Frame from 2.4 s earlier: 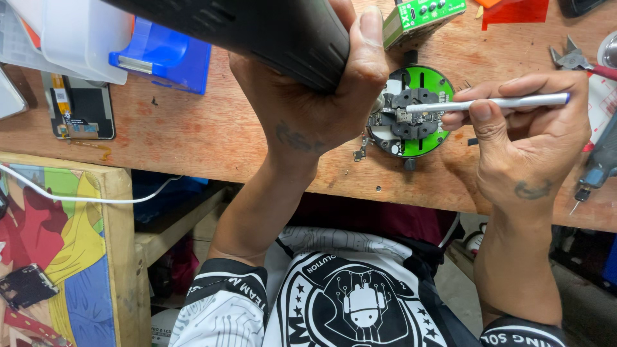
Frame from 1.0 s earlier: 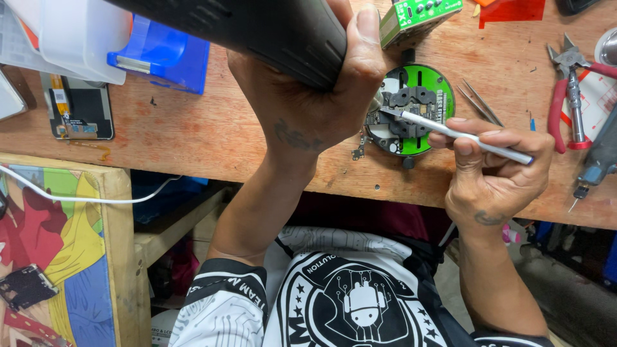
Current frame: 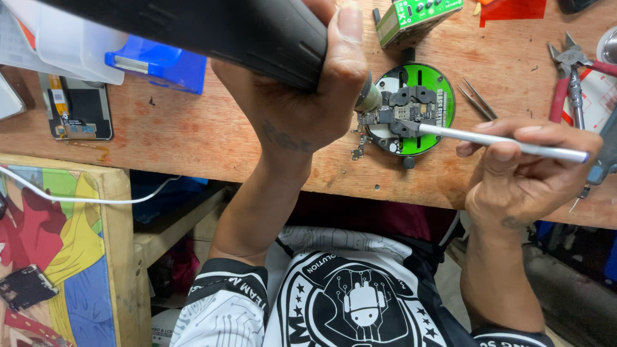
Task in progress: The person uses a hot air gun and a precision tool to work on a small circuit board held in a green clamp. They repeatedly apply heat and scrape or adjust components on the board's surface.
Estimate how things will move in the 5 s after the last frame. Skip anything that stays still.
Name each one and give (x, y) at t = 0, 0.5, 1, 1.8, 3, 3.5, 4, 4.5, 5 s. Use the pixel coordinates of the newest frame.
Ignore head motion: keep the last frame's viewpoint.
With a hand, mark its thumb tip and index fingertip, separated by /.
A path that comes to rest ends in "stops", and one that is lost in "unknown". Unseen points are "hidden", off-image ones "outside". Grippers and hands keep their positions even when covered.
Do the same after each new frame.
black hot air gun: (243, 32) (249, 35) (252, 36) (282, 36) (274, 35) (275, 36) (275, 37) (276, 36) (281, 36)
silver precision knife: (494, 142) (450, 173) (446, 173) (398, 189) (400, 191) (420, 181) (420, 183) (408, 185) (408, 180)
left hand: (351, 18)/(340, 30) (356, 20)/(343, 36) (358, 20)/(347, 37) (384, 16)/(367, 40) (376, 21)/(366, 32) (378, 20)/(367, 31) (379, 19)/(367, 30) (382, 24)/(365, 32) (385, 21)/(367, 40)
right hand: (498, 147)/(529, 138) (447, 181)/(481, 169) (441, 180)/(474, 170) (373, 198)/(386, 183) (388, 196)/(390, 189) (413, 191)/(419, 180) (414, 197)/(419, 185) (397, 193)/(401, 185) (396, 186)/(400, 178)

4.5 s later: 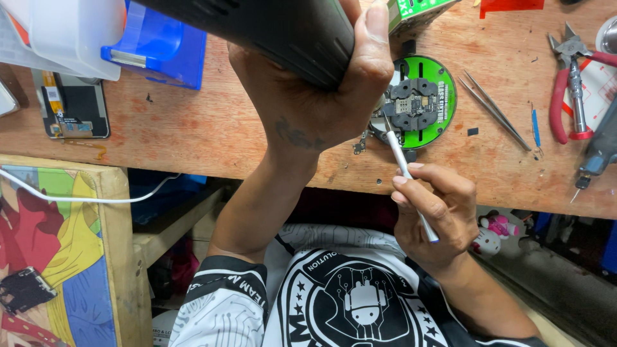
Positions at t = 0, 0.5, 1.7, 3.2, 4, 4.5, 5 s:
black hot air gun: (276, 29) (280, 29) (257, 34) (249, 32) (246, 32) (231, 29) (244, 37)
silver precision knife: (409, 179) (409, 175) (480, 53) (423, 36) (398, 14) outside (454, 39)
small green cardboard box: (421, 11) (421, 11) (421, 11) (421, 11) (411, 11) (370, 9) (380, 7)
left hand: (383, 15)/(366, 24) (386, 13)/(368, 32) (370, 14)/(355, 32) (365, 16)/(347, 34) (365, 19)/(341, 30) (357, 23)/(334, 38) (368, 27)/(345, 43)
right hand: (398, 188)/(402, 180) (397, 181)/(401, 172) (496, 43)/(512, 33) (430, 11)/(447, 19) (422, 16)/(450, 11) (387, 22)/(395, 6) outside/(487, 15)

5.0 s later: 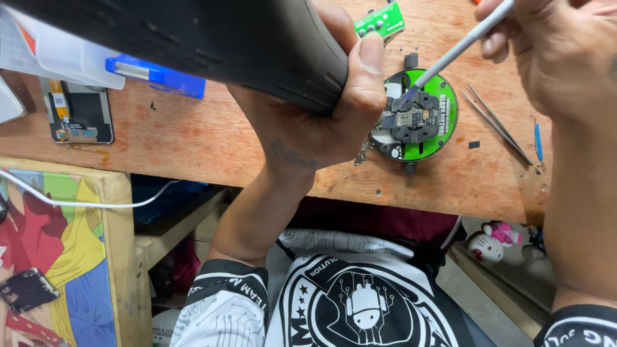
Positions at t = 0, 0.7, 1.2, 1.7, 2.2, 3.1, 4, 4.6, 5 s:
silver precision knife: (459, 48) (436, 45) (433, 46) (432, 43) (433, 41) (422, 37) (415, 36) stops
left hand: (369, 42)/(346, 57) (367, 38)/(342, 53) (368, 38)/(344, 54) (368, 40)/(340, 43) (369, 40)/(341, 44) (373, 36)/(351, 44) stops
right hand: (518, 1)/(492, 25) outside/(457, 23) outside/(449, 25) outside/(446, 22) outside/(446, 32) (401, 23)/(448, 30) (411, 28)/(424, 39) stops

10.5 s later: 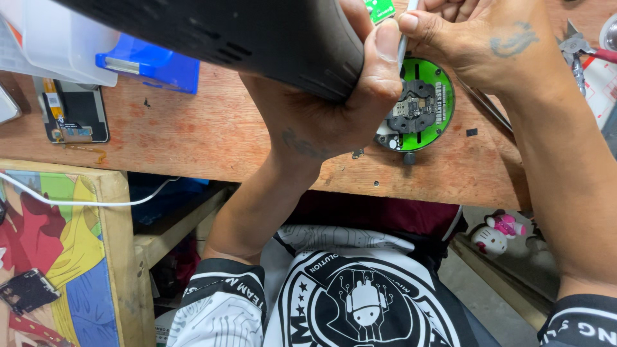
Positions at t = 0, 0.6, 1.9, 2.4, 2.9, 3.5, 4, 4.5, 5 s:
left hand: (390, 31)/(365, 45) (386, 26)/(365, 39) (377, 29)/(357, 42) (373, 27)/(354, 39) (379, 25)/(359, 40) (378, 24)/(357, 39) (372, 23)/(354, 35) (375, 24)/(355, 34) (383, 25)/(361, 40)
right hand: (401, 18)/(420, 23) (402, 16)/(422, 24) (400, 19)/(422, 30) (401, 18)/(420, 38) (399, 17)/(419, 38) (398, 14)/(427, 34) (398, 16)/(417, 37) (398, 16)/(431, 38) (397, 15)/(420, 41)

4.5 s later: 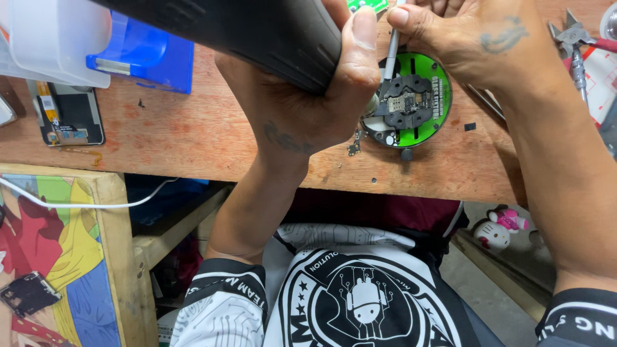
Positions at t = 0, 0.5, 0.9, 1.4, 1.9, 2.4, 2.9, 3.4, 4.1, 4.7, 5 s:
black hot air gun: (256, 31) (265, 33) (262, 32) (251, 30) (285, 33) (269, 33) (256, 31) (257, 31) (265, 32) (255, 33) (253, 33)
left hand: (368, 19)/(349, 29) (377, 19)/(355, 35) (374, 18)/(352, 34) (358, 15)/(345, 28) (387, 24)/(368, 37) (389, 21)/(366, 41) (375, 19)/(351, 36) (375, 18)/(352, 29) (380, 21)/(357, 43) (365, 18)/(349, 30) (363, 18)/(351, 29)
right hand: (394, 10)/(428, 32) (393, 9)/(417, 35) (392, 11)/(417, 38) (390, 8)/(411, 37) (390, 8)/(413, 27) (393, 7)/(406, 26) (389, 10)/(404, 32) (389, 11)/(404, 33) (391, 11)/(405, 31) (390, 10)/(406, 27) (388, 9)/(398, 24)

